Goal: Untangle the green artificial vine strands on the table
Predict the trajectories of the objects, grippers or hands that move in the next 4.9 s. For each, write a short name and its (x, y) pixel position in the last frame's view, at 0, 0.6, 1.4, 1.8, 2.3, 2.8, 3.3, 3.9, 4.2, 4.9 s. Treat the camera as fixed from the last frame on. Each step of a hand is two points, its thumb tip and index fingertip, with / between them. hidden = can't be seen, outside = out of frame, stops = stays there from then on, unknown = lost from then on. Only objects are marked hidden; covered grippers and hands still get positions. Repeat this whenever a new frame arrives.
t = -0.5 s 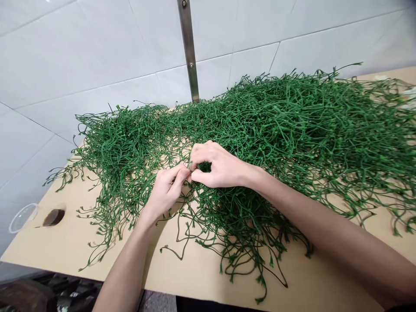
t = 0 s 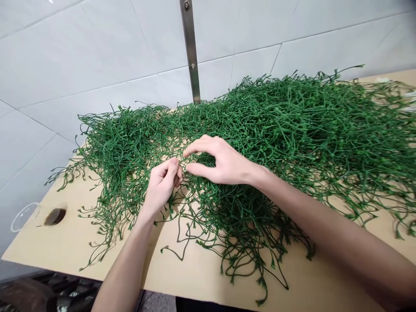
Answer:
green artificial vine strand: (182, 165) (191, 168) (182, 165) (184, 163) (186, 163) (194, 164) (196, 166) (208, 177) (209, 178) (196, 174)
left hand: (179, 158)/(178, 180) (193, 166)/(184, 184) (179, 159)/(185, 163) (183, 162)/(184, 161) (183, 161)/(187, 167) (192, 169)/(191, 180) (195, 170)/(191, 182) (207, 180)/(202, 191) (209, 180)/(205, 191) (194, 171)/(197, 176)
right hand: (188, 167)/(183, 162) (193, 169)/(198, 173) (181, 176)/(187, 177) (180, 172)/(185, 175) (189, 165)/(191, 172) (197, 172)/(202, 179) (198, 175)/(203, 177) (211, 184)/(215, 186) (213, 182)/(217, 187) (193, 181)/(198, 181)

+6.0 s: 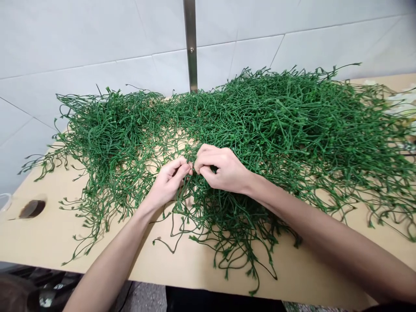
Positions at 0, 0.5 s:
left hand: (192, 164)/(189, 176) (186, 160)/(184, 162)
right hand: (201, 166)/(198, 180) (186, 172)/(184, 170)

